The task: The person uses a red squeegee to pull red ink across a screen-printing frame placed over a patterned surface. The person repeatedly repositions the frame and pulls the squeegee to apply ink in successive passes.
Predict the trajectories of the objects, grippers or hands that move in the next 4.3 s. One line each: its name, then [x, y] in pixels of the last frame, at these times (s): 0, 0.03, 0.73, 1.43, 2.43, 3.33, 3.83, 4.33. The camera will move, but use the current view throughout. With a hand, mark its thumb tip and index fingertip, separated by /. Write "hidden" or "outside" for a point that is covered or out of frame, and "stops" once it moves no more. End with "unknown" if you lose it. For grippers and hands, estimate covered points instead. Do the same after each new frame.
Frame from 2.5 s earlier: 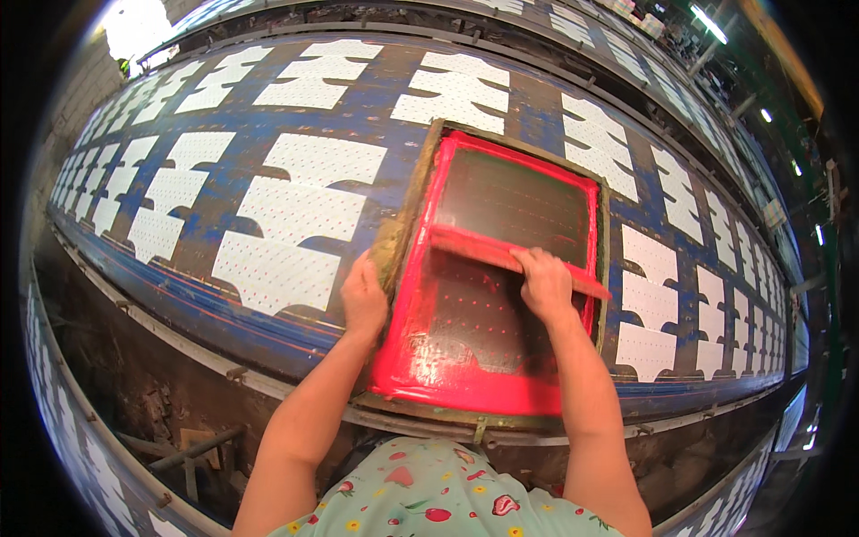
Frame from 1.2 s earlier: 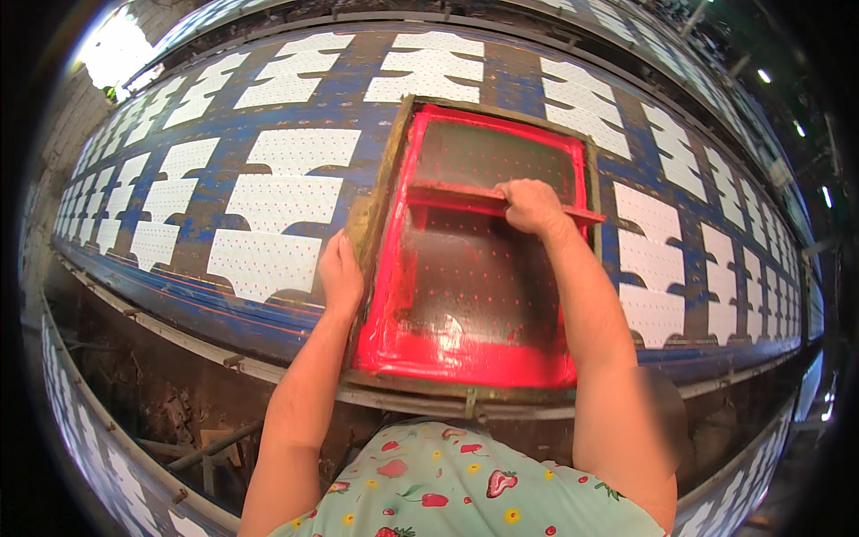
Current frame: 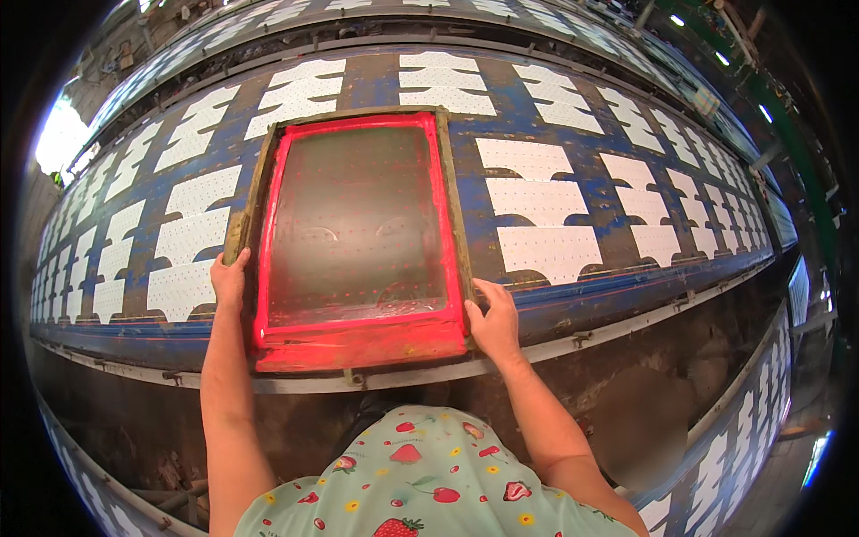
screen-printing frame: [356, 231] [357, 229] [354, 223] [474, 205] [529, 216] [537, 215] [533, 214] [525, 211]
red squeegee: [360, 349] [360, 349] [360, 349] [360, 349] [360, 349] [577, 309] [548, 217] [519, 133]
left hand: [247, 249]/[240, 249] [246, 250]/[239, 251] [246, 255]/[242, 254] [346, 225]/[336, 223] [443, 234]/[431, 233] [442, 222]/[426, 215] [437, 229]/[426, 221] [432, 237]/[420, 229]
right hand: [457, 308]/[463, 282] [463, 305]/[472, 278] [471, 301]/[466, 277] [573, 276]/[568, 259] [605, 302]/[603, 281] [589, 316]/[571, 300] [557, 221]/[543, 208] [521, 134]/[509, 127]

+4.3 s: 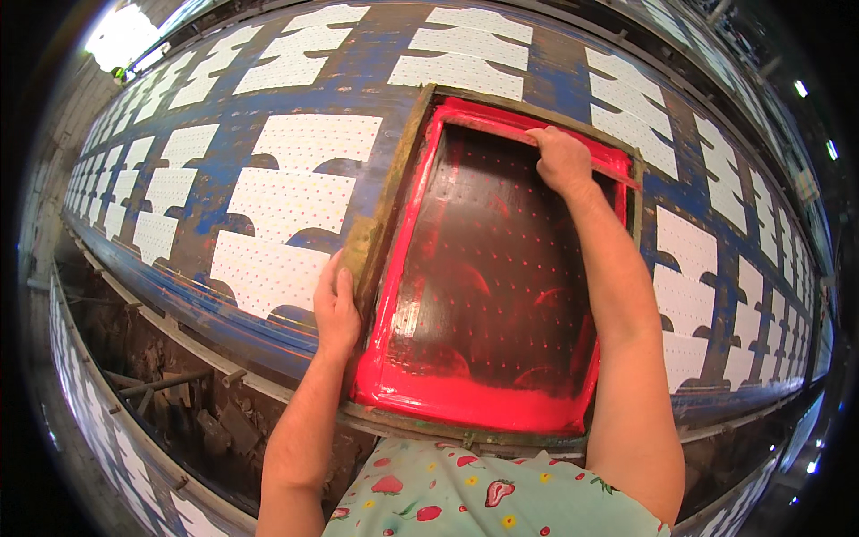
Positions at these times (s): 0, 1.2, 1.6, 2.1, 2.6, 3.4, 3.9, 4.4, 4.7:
screen-printing frame: [494, 266] [504, 282] [507, 277] [501, 261] [509, 281] [575, 287] [660, 311] [680, 314] [671, 308]
red squeegee: [542, 148] [504, 342] [480, 411] [479, 423] stops
left hand: [344, 270]/[344, 251] [363, 247]/[355, 231] [383, 249]/[358, 231] [366, 249]/[350, 241] [361, 259]/[353, 251] [408, 261]/[398, 251] [563, 308]/[550, 296] [597, 319]/[584, 307] [600, 318]/[589, 308]
right hand: [545, 149]/[532, 136] [517, 345]/[499, 327] [481, 416]/[478, 398] [570, 400]/[586, 381] [587, 388]/[604, 364] [636, 391]/[644, 376] [682, 393]/[687, 378] [696, 391]/[703, 379] [672, 431]/[682, 415]

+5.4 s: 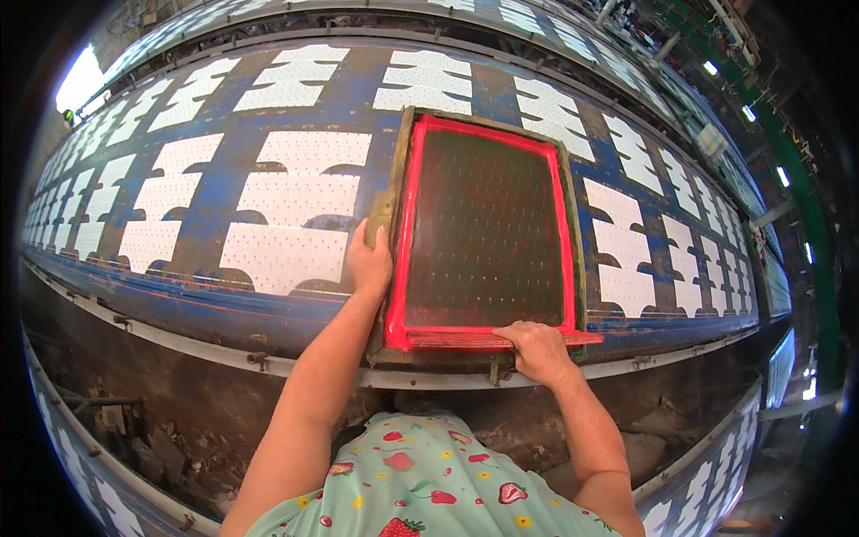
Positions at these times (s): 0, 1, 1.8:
red squeegee: [502, 338] [490, 164] [491, 176]
left hand: [381, 227]/[365, 220] [373, 243]/[359, 231] [367, 242]/[357, 231]
right hand: [519, 347]/[499, 332] [499, 164]/[485, 153] [500, 175]/[488, 171]

